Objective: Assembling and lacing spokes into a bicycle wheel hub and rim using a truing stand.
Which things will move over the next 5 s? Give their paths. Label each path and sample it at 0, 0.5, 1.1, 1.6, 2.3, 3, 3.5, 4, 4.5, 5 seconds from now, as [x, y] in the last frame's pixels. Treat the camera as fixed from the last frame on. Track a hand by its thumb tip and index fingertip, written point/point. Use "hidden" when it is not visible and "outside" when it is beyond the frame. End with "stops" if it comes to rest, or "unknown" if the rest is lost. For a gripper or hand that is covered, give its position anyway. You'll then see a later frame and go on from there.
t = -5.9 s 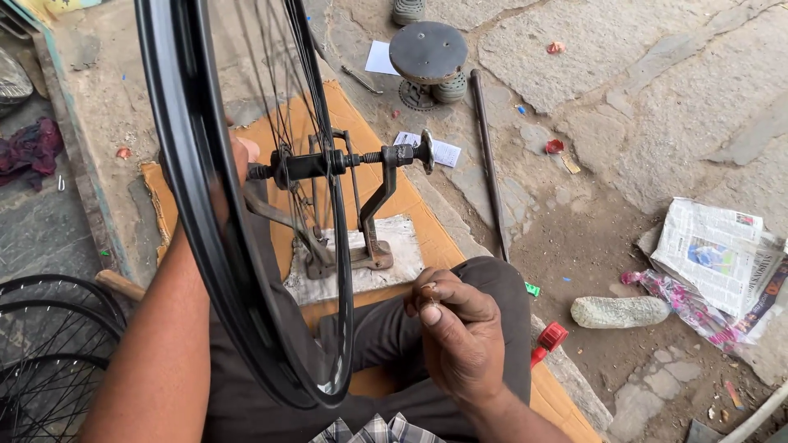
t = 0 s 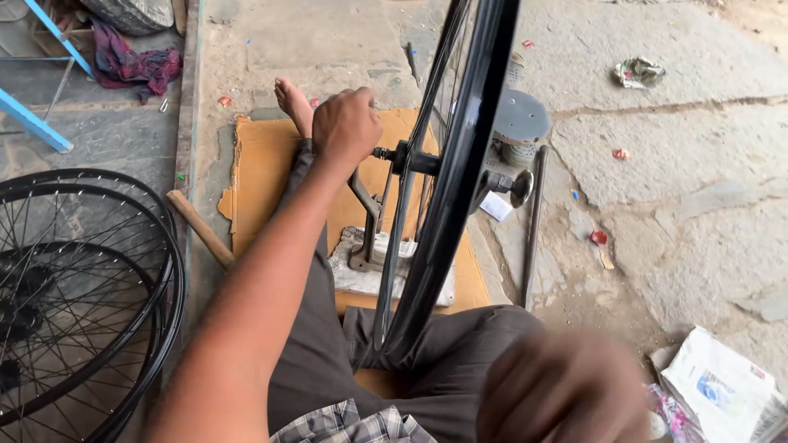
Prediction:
black spoked bicycle wheel: [441, 166] [418, 169] [376, 188] [348, 181] hidden hidden [325, 176] [360, 186] [365, 186] [368, 185]
left hand: [369, 106]/[367, 109] [364, 102]/[366, 105] [359, 116]/[357, 129] [338, 225]/[338, 216] unknown
right hand: [644, 405]/[613, 426] [501, 143]/[442, 126] [426, 269]/[431, 246] [415, 256]/[427, 255] unknown

